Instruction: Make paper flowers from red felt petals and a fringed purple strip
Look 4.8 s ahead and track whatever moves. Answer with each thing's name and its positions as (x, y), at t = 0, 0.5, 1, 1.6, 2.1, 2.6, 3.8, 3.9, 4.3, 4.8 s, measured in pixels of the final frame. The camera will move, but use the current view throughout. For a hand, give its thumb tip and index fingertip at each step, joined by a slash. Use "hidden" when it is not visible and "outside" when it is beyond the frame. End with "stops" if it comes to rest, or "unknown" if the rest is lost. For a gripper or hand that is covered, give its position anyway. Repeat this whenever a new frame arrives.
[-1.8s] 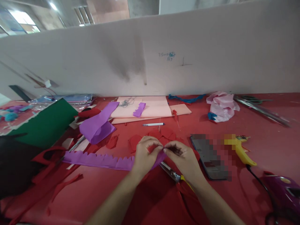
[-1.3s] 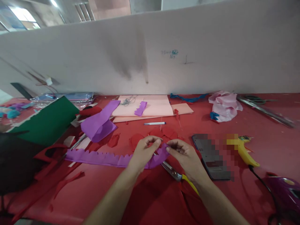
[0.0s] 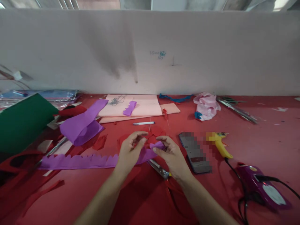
long fringed purple strip: (102, 162) (108, 160) (107, 160) (108, 160) (109, 162) (109, 161) (108, 161) (108, 162) (113, 161) (113, 160)
left hand: (146, 139)/(148, 136) (150, 144)/(153, 144) (146, 140)/(151, 139) (148, 142)/(152, 145) (151, 146)/(152, 140) (150, 143)/(152, 140) (148, 143)/(150, 133) (150, 152)/(152, 136) (151, 149)/(154, 135) (152, 145)/(154, 146)
right hand: (155, 148)/(158, 140) (155, 147)/(158, 138) (155, 147)/(159, 138) (154, 148)/(158, 139) (155, 146)/(160, 136) (154, 147)/(160, 136) (154, 146)/(159, 136) (156, 145)/(160, 135) stops

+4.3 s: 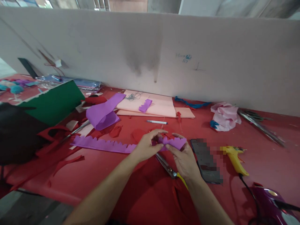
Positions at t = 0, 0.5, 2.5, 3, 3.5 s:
long fringed purple strip: (127, 149) (128, 148) (118, 161) (121, 170) (119, 172)
scissors with yellow and red handles: (173, 173) (173, 173) hidden outside outside
left hand: (163, 146)/(168, 134) (165, 142)/(167, 144) (125, 183)/(127, 174) (124, 203)/(130, 180) (123, 211)/(131, 186)

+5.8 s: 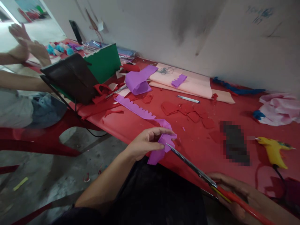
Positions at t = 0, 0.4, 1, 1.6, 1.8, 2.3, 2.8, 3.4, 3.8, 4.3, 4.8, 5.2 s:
long fringed purple strip: (160, 121) (157, 127) (149, 122) (162, 121) (164, 120) (162, 122) (163, 122) (163, 121) (162, 120) (162, 121) (163, 119) (161, 119)
scissors with yellow and red handles: hidden hidden (208, 156) (211, 142) stops
left hand: (165, 149)/(174, 135) (165, 150)/(177, 138) (162, 137)/(164, 120) (185, 138)/(177, 122) (182, 145)/(175, 125) (194, 138)/(204, 126) (190, 136)/(197, 134) (188, 138)/(193, 138) (188, 136)/(192, 138) (185, 138)/(186, 140) (185, 135)/(192, 140) (185, 136)/(186, 140)

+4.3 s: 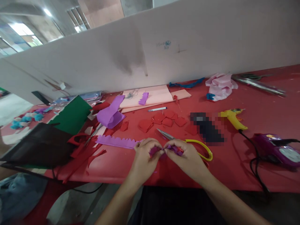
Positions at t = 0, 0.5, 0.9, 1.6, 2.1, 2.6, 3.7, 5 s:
scissors with yellow and red handles: (181, 141) (181, 141) (181, 141) (181, 141) (181, 141) (180, 142) (167, 126) (167, 126)
left hand: (161, 150)/(162, 151) (158, 148)/(165, 150) (160, 148)/(162, 151) (157, 157)/(162, 146) (154, 158)/(157, 147) (151, 160)/(156, 150) (152, 156)/(155, 147) (152, 150)/(154, 150)
right hand: (167, 151)/(164, 150) (165, 151)/(166, 151) (167, 152)/(165, 151) (171, 156)/(168, 140) (189, 154)/(182, 139) (193, 154)/(187, 143) (157, 156)/(156, 156) (157, 150)/(154, 150)

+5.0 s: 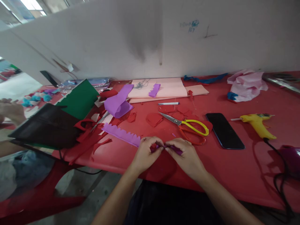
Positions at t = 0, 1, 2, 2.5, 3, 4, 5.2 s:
long fringed purple strip: (138, 142) (138, 143) (141, 143) (141, 143) (141, 143) (144, 142) (152, 145)
left hand: (162, 147)/(164, 147) (162, 149)/(166, 145) (159, 154)/(162, 139) (157, 150)/(164, 141) (161, 150)/(166, 148) (164, 150)/(169, 152) (160, 148)/(160, 134)
right hand: (167, 147)/(164, 147) (168, 148)/(167, 150) (173, 150)/(169, 150) (170, 151)/(165, 141) (171, 149)/(167, 148) (172, 151)/(169, 152) (186, 152)/(183, 147)

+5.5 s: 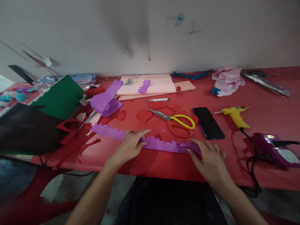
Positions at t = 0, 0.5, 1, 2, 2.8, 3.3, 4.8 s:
long fringed purple strip: (146, 142) (140, 146) (134, 145) (137, 144) (140, 146) (138, 146) (137, 144)
scissors with yellow and red handles: (170, 118) (170, 118) (168, 115) (165, 112) stops
left hand: (143, 142)/(150, 131) (138, 144)/(144, 136) (130, 146)/(137, 139) (146, 157)/(152, 152) (95, 144)/(107, 131) (99, 146)/(103, 138) (151, 143)/(156, 143)
right hand: (191, 149)/(191, 142) (194, 140)/(189, 135) (181, 122)/(175, 116) (187, 156)/(182, 154) unknown

